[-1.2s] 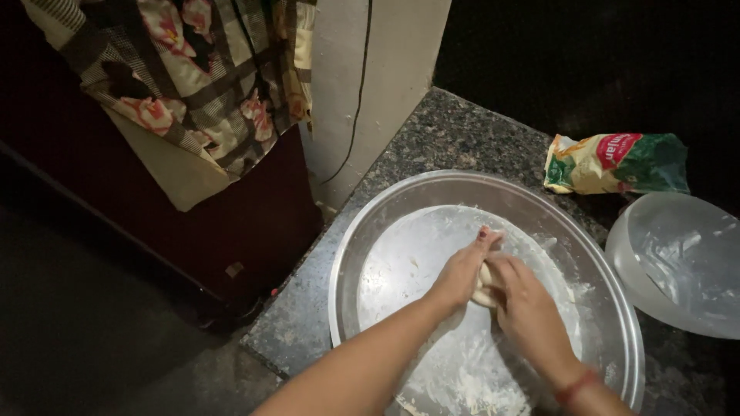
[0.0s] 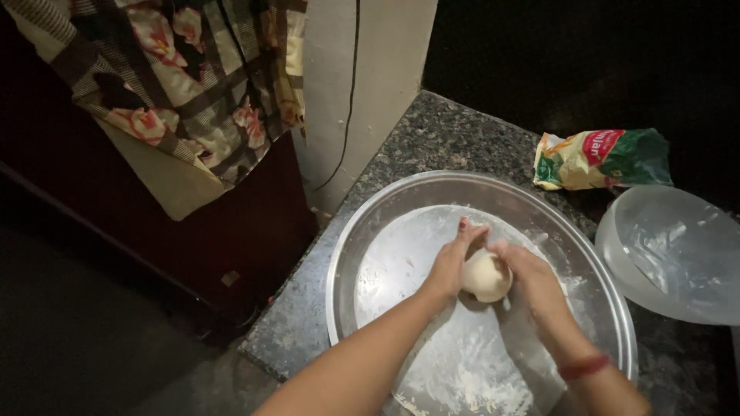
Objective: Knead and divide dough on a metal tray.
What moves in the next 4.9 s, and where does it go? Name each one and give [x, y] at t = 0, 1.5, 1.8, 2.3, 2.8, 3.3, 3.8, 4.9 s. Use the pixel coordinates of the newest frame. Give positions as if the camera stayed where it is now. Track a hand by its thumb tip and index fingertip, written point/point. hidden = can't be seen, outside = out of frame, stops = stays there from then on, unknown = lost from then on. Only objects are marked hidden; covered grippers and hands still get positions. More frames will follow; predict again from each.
pale dough ball: [486, 276] [495, 295] [493, 293] [478, 299] [468, 262] [475, 267] [484, 275] [479, 249]
right hand: [507, 250]/[492, 248] [491, 317]/[479, 257] [490, 305]/[495, 267] [482, 311]/[481, 274] [467, 269]/[471, 249] [483, 270]/[479, 244] [483, 269]/[480, 246] [485, 251]/[486, 226]

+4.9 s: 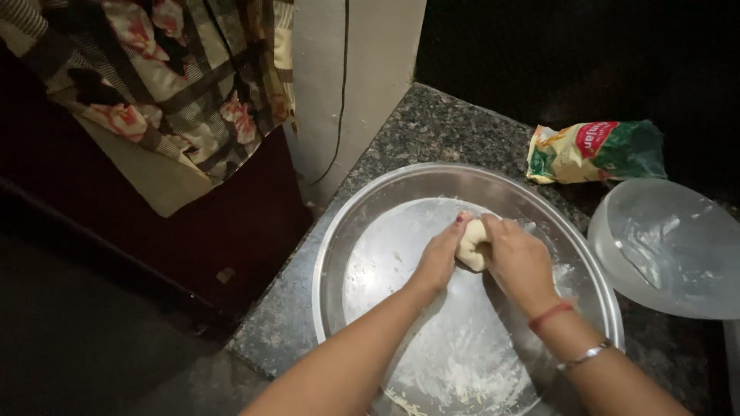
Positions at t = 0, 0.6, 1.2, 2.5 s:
pale dough ball: [473, 245] [481, 266] [466, 282] [476, 272]
left hand: [458, 219]/[475, 219] [439, 210]/[470, 216] [452, 217]/[482, 227] [448, 212]/[479, 224]
right hand: [480, 247]/[481, 221] [473, 272]/[478, 237] [463, 289]/[466, 258] [487, 255]/[481, 251]

